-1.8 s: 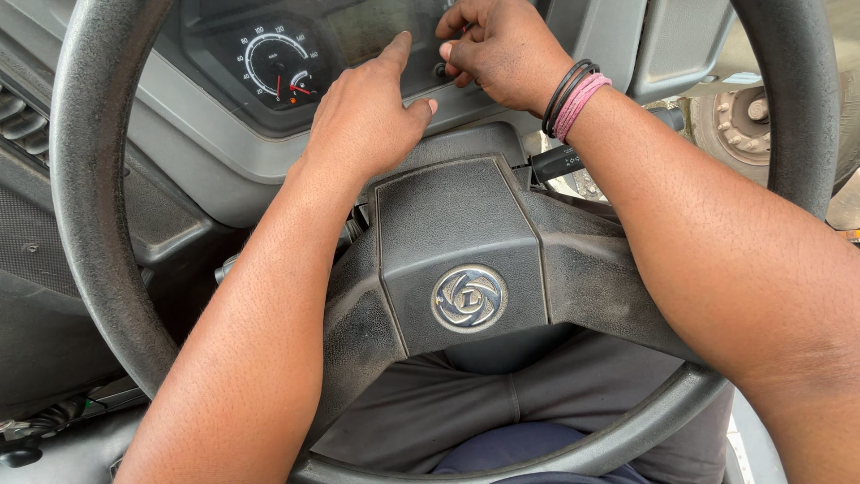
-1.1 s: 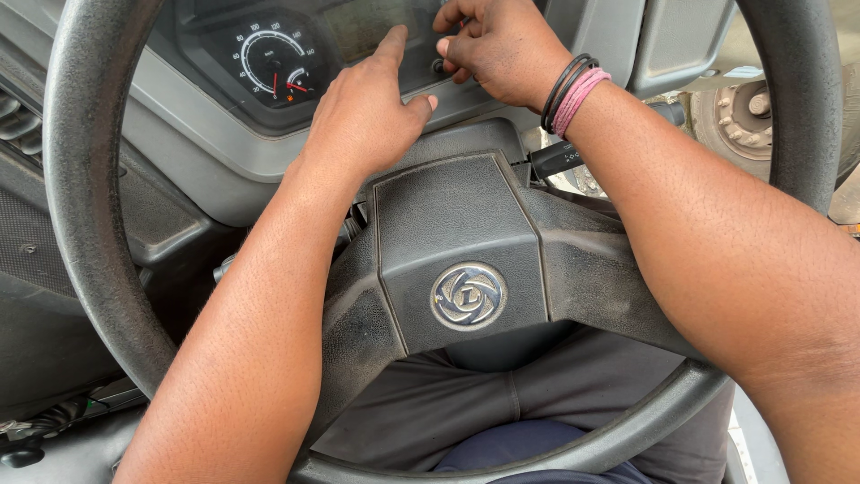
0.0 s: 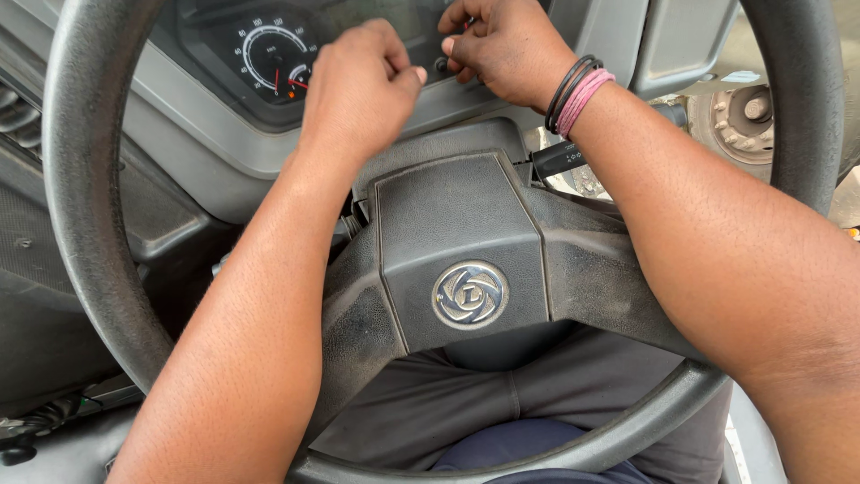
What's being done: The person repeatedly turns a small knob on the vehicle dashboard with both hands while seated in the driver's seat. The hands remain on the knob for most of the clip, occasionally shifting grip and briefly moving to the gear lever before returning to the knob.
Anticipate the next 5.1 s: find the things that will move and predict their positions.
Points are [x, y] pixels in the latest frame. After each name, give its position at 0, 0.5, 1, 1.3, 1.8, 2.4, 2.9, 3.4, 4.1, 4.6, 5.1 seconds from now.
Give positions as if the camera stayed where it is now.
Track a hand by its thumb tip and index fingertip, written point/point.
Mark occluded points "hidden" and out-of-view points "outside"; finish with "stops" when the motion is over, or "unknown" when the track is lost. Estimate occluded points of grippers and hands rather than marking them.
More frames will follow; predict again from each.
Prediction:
left hand: [422, 72]/[397, 71] [384, 39]/[380, 57] [362, 36]/[373, 45] [330, 22]/[337, 24] [325, 15]/outside [314, 21]/outside [350, 35]/[354, 13] [215, 172]/[218, 157] [83, 413]/[52, 417] [95, 412]/[41, 433] [87, 412]/[58, 423]
right hand: [445, 42]/[443, 30] [441, 40]/[442, 32] [441, 42]/[442, 37] [441, 40]/[441, 36] [440, 43]/[442, 39] [440, 40]/[442, 37] [435, 42]/[437, 40] [464, 35]/[459, 34] [488, 23]/[487, 37] [485, 17]/[486, 40] [480, 14]/[488, 40]

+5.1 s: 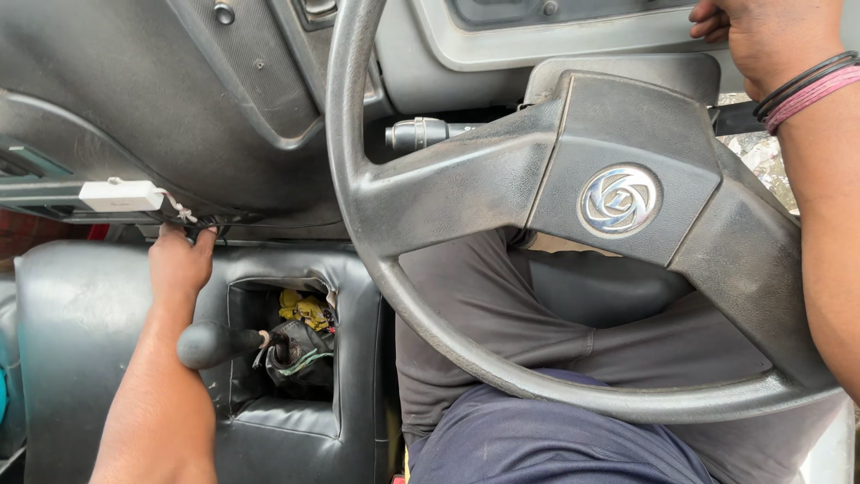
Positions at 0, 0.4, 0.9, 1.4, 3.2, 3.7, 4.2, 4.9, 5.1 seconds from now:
left hand: [212, 226]/[188, 226] [214, 227]/[191, 232] [216, 231]/[193, 236] [219, 236]/[197, 246] [261, 230]/[201, 230] [196, 244]/[187, 239] unknown
right hand: outside/[706, 20] outside/[709, 25] outside/[708, 21] outside/[708, 19] outside/[716, 31] [714, 2]/[705, 22] outside [682, 6]/outside [707, 3]/outside

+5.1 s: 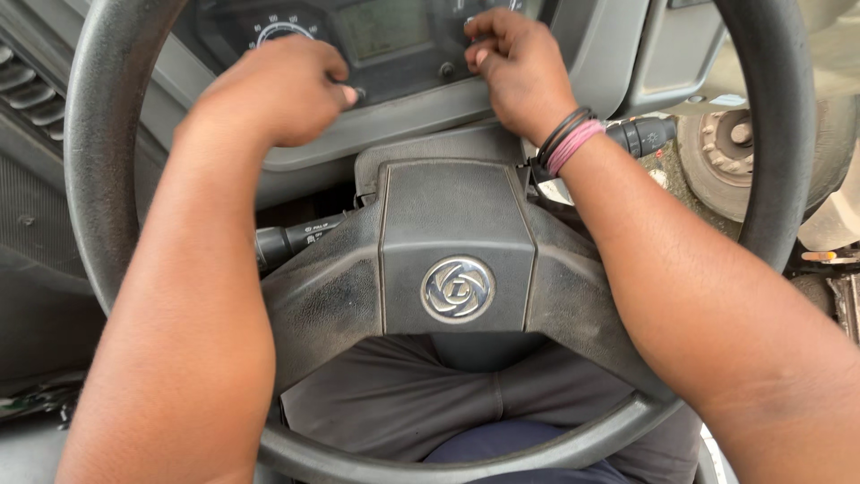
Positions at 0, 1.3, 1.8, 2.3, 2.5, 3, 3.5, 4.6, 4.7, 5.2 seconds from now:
left hand: [356, 88]/[343, 68] [365, 74]/[366, 75] [369, 75]/[368, 77] [372, 75]/[369, 76] [371, 74]/[368, 77] [371, 74]/[368, 75] [368, 72]/[365, 72] [365, 78]/[359, 76] [363, 78]/[358, 75] [362, 81]/[353, 81]
right hand: [483, 57]/[471, 30] [472, 56]/[458, 34] [469, 58]/[458, 34] [467, 58]/[457, 36] [468, 58]/[456, 35] [469, 55]/[458, 35] [465, 61]/[452, 38] [470, 55]/[457, 33] stops

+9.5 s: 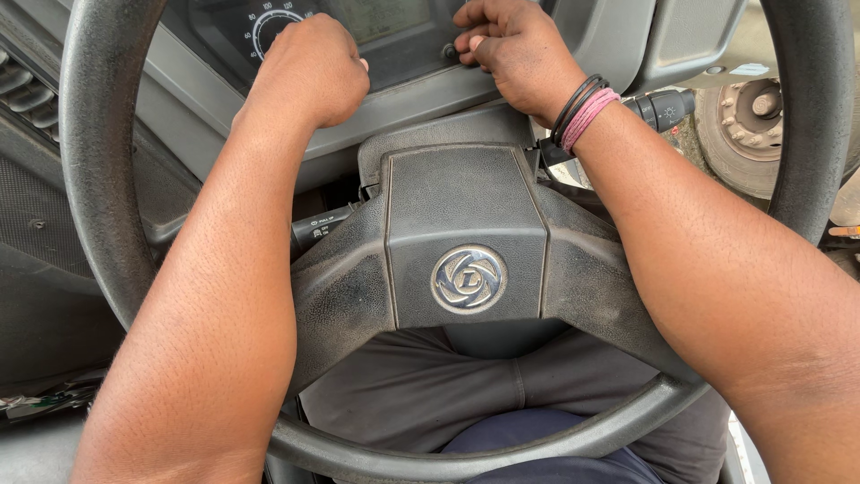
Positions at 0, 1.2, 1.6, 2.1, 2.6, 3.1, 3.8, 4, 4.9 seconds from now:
right hand: [475, 38]/[457, 17] [472, 48]/[455, 24] [472, 49]/[454, 26] [466, 52]/[451, 32] [470, 55]/[454, 40] [471, 62]/[457, 44] [467, 69]/[455, 34] [468, 71]/[455, 39] [470, 65]/[454, 42]

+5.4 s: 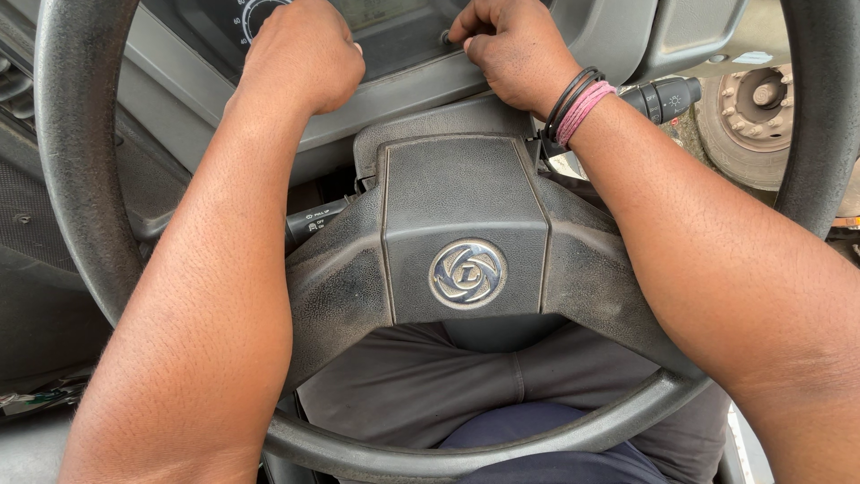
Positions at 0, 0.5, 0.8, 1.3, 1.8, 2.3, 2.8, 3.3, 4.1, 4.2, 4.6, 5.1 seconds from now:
left hand: [345, 51]/[341, 54] [341, 33]/[342, 48] [345, 34]/[343, 50] [345, 33]/[341, 54] [346, 32]/[343, 48] [361, 14]/[359, 30] [408, 56]/[390, 8] [406, 89]/outside [411, 91]/outside [413, 83]/[392, 1] [387, 39]/[374, 40] [345, 42]/[330, 39]

